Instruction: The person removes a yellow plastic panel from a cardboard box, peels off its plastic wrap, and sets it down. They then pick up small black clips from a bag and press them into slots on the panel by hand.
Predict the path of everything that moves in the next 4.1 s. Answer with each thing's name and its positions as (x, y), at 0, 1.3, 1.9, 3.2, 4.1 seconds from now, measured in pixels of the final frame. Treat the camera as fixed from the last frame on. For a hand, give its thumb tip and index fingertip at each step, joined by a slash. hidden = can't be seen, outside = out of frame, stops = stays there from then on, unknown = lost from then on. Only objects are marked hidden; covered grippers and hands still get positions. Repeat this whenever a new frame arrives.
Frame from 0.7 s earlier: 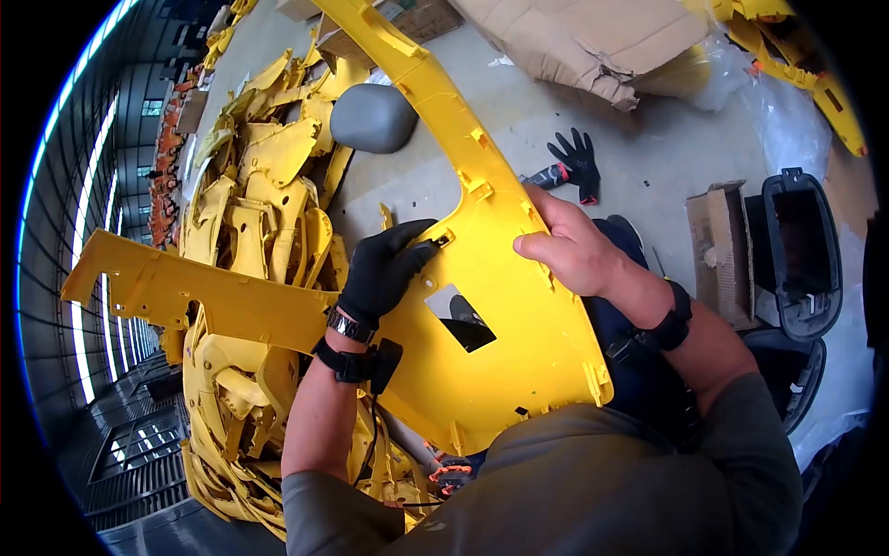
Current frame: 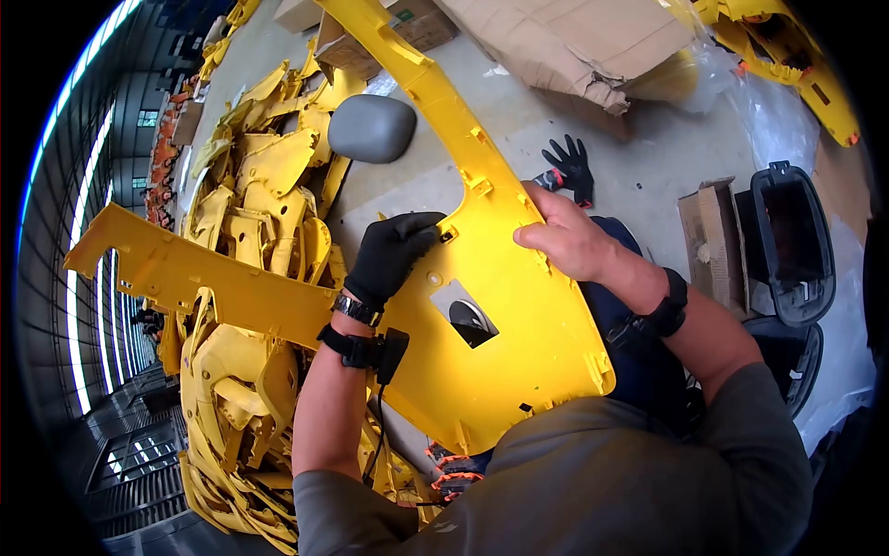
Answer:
yellow U-shaped plastic panel: (485, 296) (488, 297) (488, 299) (459, 307) (448, 314)
left hand: (435, 236)/(442, 222) (439, 244)/(440, 221) (441, 249)/(439, 224) (382, 382)/(359, 369) (402, 389)/(380, 384)
right hand: (520, 232)/(493, 198) (520, 233)/(492, 201) (522, 233)/(492, 202) (531, 217)/(527, 159) (528, 419)/(523, 413)

